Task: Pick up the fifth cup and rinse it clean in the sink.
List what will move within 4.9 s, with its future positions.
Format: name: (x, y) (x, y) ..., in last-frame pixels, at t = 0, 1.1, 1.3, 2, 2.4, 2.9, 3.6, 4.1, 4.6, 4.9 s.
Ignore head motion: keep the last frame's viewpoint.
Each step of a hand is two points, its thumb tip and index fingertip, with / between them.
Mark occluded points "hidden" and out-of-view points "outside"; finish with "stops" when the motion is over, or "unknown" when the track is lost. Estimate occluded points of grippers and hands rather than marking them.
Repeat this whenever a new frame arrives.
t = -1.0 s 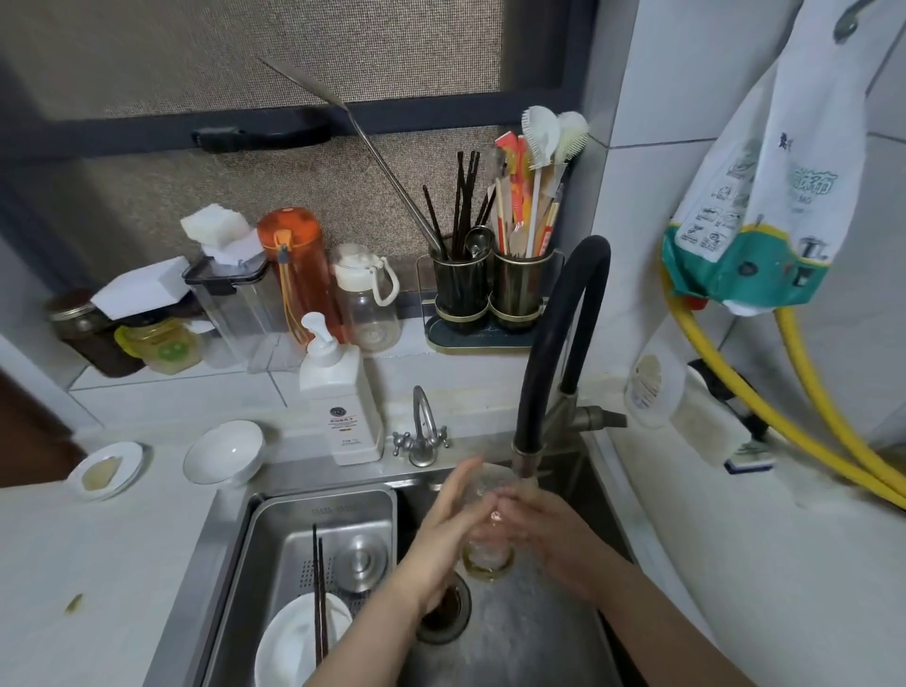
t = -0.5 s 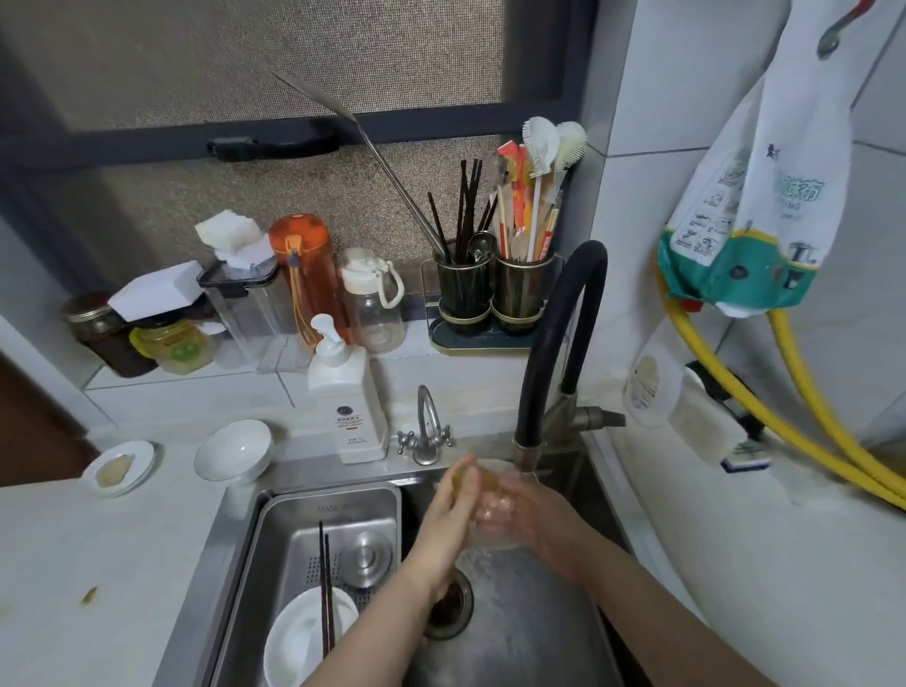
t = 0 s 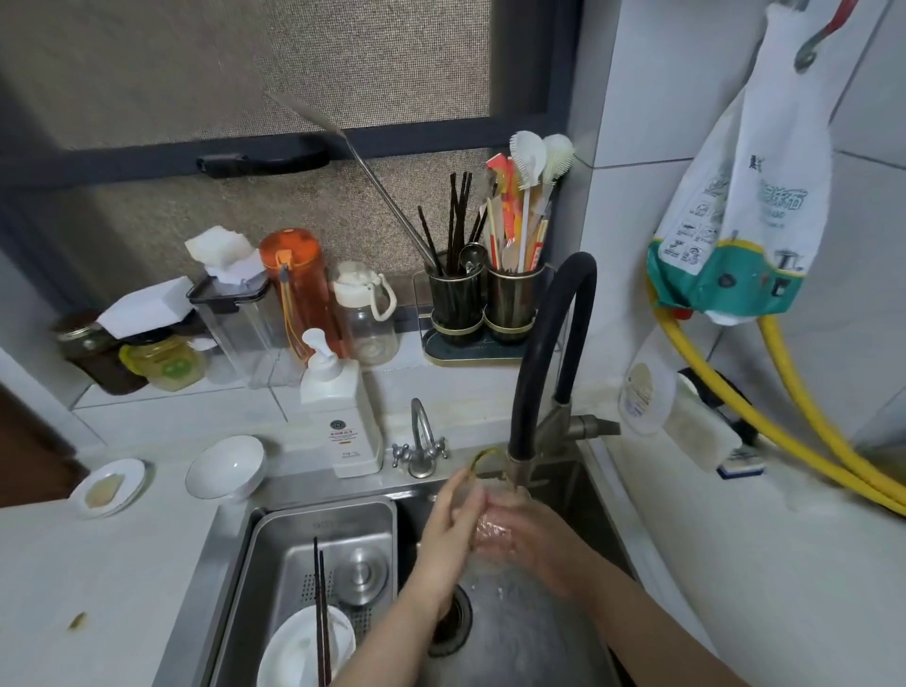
clear glass cup with gold handle: (491, 513) (491, 533) (495, 537) (500, 537) (492, 543) (501, 531) (497, 511) (510, 525) (526, 515) (527, 506)
left hand: (487, 488)/(480, 465) (484, 475)/(500, 497) (495, 477)/(506, 496) (486, 517)/(486, 475) (512, 586)/(489, 493) (507, 516)/(486, 479) (515, 539)/(492, 493) (542, 566)/(497, 484) (562, 557)/(511, 475) (567, 550)/(510, 465)
right hand: (475, 508)/(458, 504) (469, 546)/(458, 518) (481, 573)/(450, 514) (493, 566)/(489, 552) (499, 582)/(505, 576) (514, 516)/(519, 492) (509, 508)/(500, 489) (529, 533)/(520, 490) (579, 450)/(594, 421) (575, 435)/(602, 421)

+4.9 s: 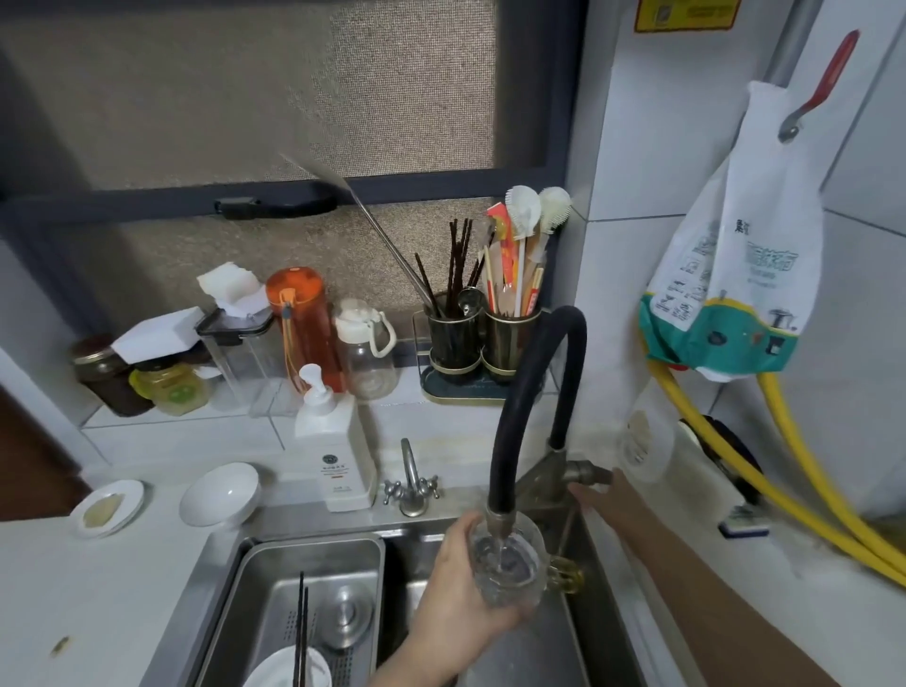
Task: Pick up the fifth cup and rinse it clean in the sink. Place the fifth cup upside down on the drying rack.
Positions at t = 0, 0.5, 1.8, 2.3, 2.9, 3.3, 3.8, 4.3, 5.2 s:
clear glass cup with gold handle: (507, 559) (502, 569) (453, 658) (465, 682) outside outside outside outside outside
left hand: (544, 610)/(493, 513) (535, 622)/(487, 520) (477, 651)/(461, 594) (457, 678)/(449, 653) outside/(334, 683) outside outside outside outside
right hand: (566, 483)/(597, 469) (551, 520)/(553, 501) outside/(471, 614) (485, 682)/(495, 635) outside/(419, 671) outside outside outside outside

